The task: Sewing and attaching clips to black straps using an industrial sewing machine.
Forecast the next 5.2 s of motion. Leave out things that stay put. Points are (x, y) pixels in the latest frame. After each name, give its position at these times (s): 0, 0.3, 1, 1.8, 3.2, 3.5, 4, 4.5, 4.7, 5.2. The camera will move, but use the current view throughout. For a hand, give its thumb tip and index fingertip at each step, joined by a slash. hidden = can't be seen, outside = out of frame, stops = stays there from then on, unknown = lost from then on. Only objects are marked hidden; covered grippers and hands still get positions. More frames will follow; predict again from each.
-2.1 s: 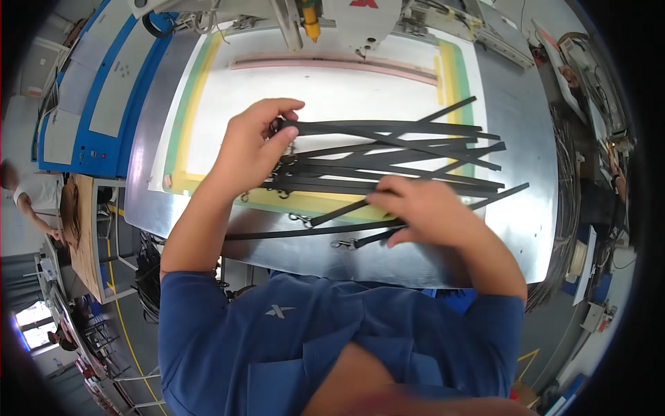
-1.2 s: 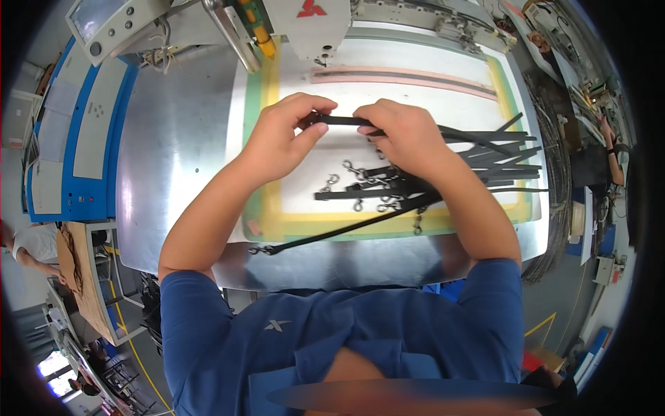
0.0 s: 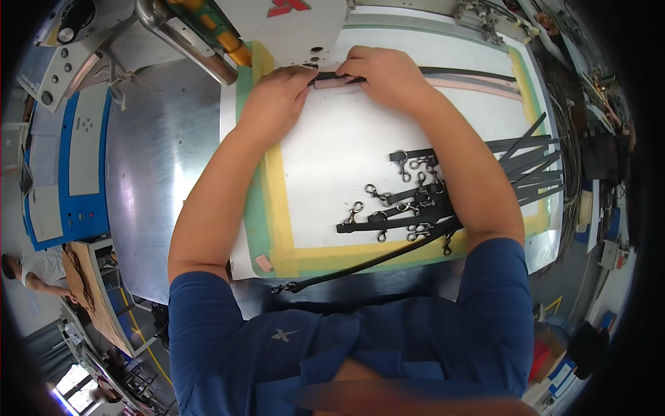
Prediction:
left hand: (305, 88)/(312, 73) (292, 89)/(307, 73) (299, 90)/(317, 75) (290, 94)/(312, 73) (292, 99)/(311, 74) (307, 97)/(320, 71) (312, 103)/(315, 77) (314, 107)/(308, 86) (314, 105)/(307, 78) (316, 105)/(307, 75)
right hand: (365, 77)/(345, 73) (364, 77)/(340, 74) (362, 78)/(332, 77) (327, 76)/(341, 61) (525, 98)/(528, 93) (524, 100)/(523, 94) (367, 94)/(361, 81) (362, 98)/(351, 76) stops

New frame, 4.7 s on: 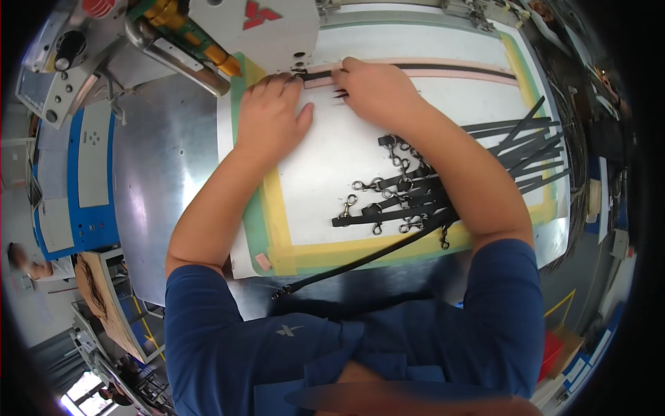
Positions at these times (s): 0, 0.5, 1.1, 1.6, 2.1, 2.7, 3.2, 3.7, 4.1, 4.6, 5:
black strap with metal clip: (410, 67) (411, 67) (409, 66) (409, 67) (414, 67) (415, 67) (433, 66) (393, 63) (396, 63) (397, 62) (391, 61)
small thread snips: (342, 94) (343, 94) (342, 94) (346, 94) (347, 89) (346, 89) (376, 82) (391, 80) (421, 78) (420, 81) (458, 79)
left hand: (307, 106)/(298, 80) (309, 106)/(299, 78) (312, 107)/(299, 79) (316, 105)/(302, 78) (321, 101)/(306, 79) (321, 100)/(315, 77) (329, 100)/(318, 76) (344, 99)/(327, 71) (354, 98)/(335, 67) (377, 95)/(361, 65) (390, 95)/(370, 63)
right hand: (351, 95)/(341, 76) (351, 97)/(343, 76) (353, 90)/(348, 82) (353, 95)/(346, 79) (354, 91)/(344, 75) (354, 88)/(346, 76) (386, 83)/(371, 71) (402, 83)/(387, 68) (432, 82)/(417, 67) (434, 81)/(419, 67) (469, 81)/(453, 69)

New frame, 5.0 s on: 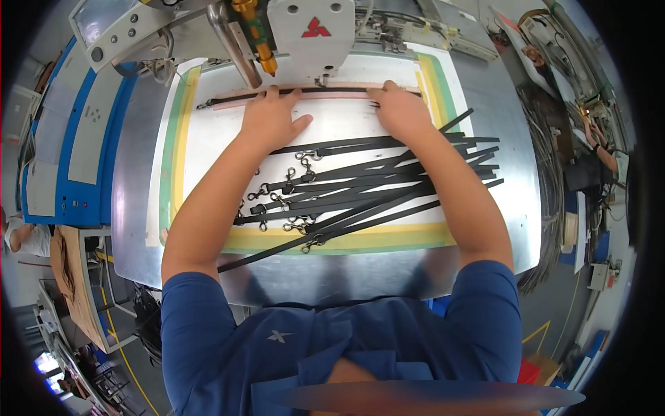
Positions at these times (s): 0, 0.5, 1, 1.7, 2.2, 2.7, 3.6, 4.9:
small thread snips: (375, 104) (406, 106) (403, 108) (406, 108) (404, 116) (398, 108) (397, 98) (401, 103)
left hand: (304, 119)/(293, 93) (319, 117)/(309, 91) (349, 119)/(336, 92) (382, 122)/(370, 92) (389, 121)/(378, 91) (378, 125)/(368, 93) (265, 119)/(261, 94) (258, 112)/(248, 93)
right hand: (384, 105)/(373, 95) (412, 106)/(402, 96) (412, 108)/(401, 97) (412, 110)/(401, 98) (410, 119)/(401, 104) (407, 111)/(393, 96) (395, 106)/(395, 91) (410, 106)/(397, 95)

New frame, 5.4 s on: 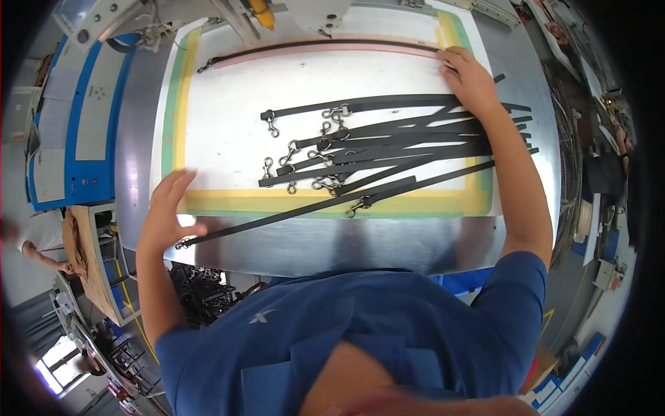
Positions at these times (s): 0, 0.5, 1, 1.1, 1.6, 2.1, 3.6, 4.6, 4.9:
bunch of black straps with clips: (400, 144) (407, 145) (410, 137) (414, 134) (340, 127) (331, 139) stops
black strap with metal clip: (296, 212) (299, 252) (299, 237) (298, 242) (330, 167) (309, 158) hidden hidden hidden
small thread snips: (450, 67) hidden hidden hidden hidden hidden (281, 67) (286, 65) (289, 66)
left hand: (209, 229)/(190, 175) (204, 211)/(194, 211) (204, 223)/(193, 201) (201, 226)/(191, 206) (257, 187)/(244, 184) (256, 145)/(247, 134) (262, 86)/(251, 57) (266, 83)/(253, 55) (269, 81)/(256, 56)
right hand: (445, 73)/(443, 58) (402, 184)/(409, 169) (403, 160)/(404, 97) (402, 155)/(406, 95) (295, 146)/(299, 107) (367, 152)/(368, 139) (292, 64)/(287, 59) (294, 65)/(285, 53) (294, 64)/(286, 52)

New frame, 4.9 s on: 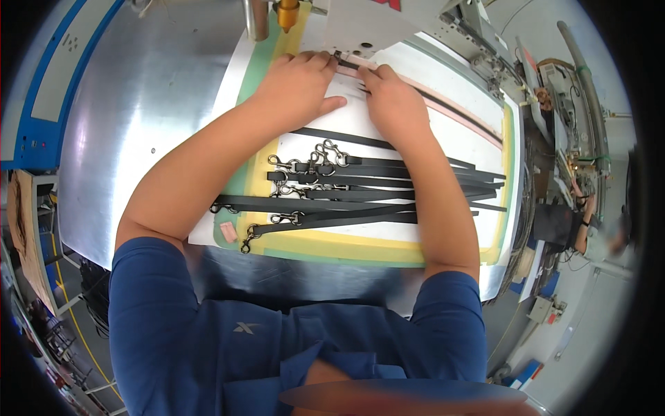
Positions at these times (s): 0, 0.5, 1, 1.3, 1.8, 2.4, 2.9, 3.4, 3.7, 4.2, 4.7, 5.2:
black strap with metal clip: (428, 97) (432, 97) (430, 95) (432, 98) (428, 96) (419, 91) (414, 89) (412, 86) (414, 88) (405, 85) stops
small thread snips: (365, 89) (365, 86) (374, 89) (380, 92) hidden hidden hidden hidden hidden hidden hidden hidden
left hand: (339, 98)/(331, 60) (339, 91)/(333, 62) (336, 90)/(331, 62) (335, 89)/(337, 63) (330, 86)/(334, 62) (359, 98)/(356, 68) (373, 108)/(362, 74) (398, 122)/(384, 82) (412, 129)/(402, 88) (432, 135)/(423, 97) (440, 139)/(433, 104) (441, 144)/(436, 107)
right hand: (375, 92)/(366, 72) (373, 92)/(365, 72) (393, 96)/(380, 81) (390, 97)/(380, 80) (396, 99)/(385, 84) (415, 108)/(409, 96) (430, 116)/(421, 102) (445, 120)/(435, 107) (447, 123)/(435, 106) (471, 135)/(462, 122) stops

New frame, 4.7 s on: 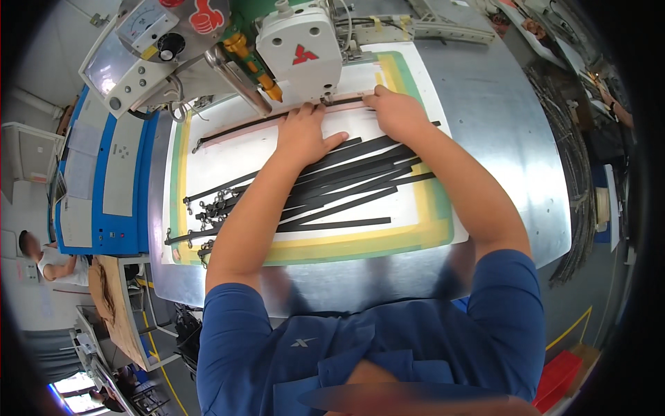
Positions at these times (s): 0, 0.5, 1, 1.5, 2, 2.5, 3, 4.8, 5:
black strap with metal clip: (281, 116) (281, 118) (266, 124) (272, 120) (267, 125) (269, 124) (262, 178) hidden hidden
left hand: (342, 136)/(322, 110) (353, 138)/(330, 109) (352, 140)/(329, 109) (251, 136)/(239, 131) (200, 138)/(190, 139) (206, 171)/(202, 187) (185, 237)/(191, 242) (253, 241)/(232, 201) (250, 235)/(237, 199)
right hand: (384, 110)/(370, 103) (385, 112)/(369, 105) (379, 120)/(363, 113) (384, 120)/(372, 112) (378, 125)/(367, 118) (381, 128)/(369, 120) (367, 130)/(375, 118) unknown

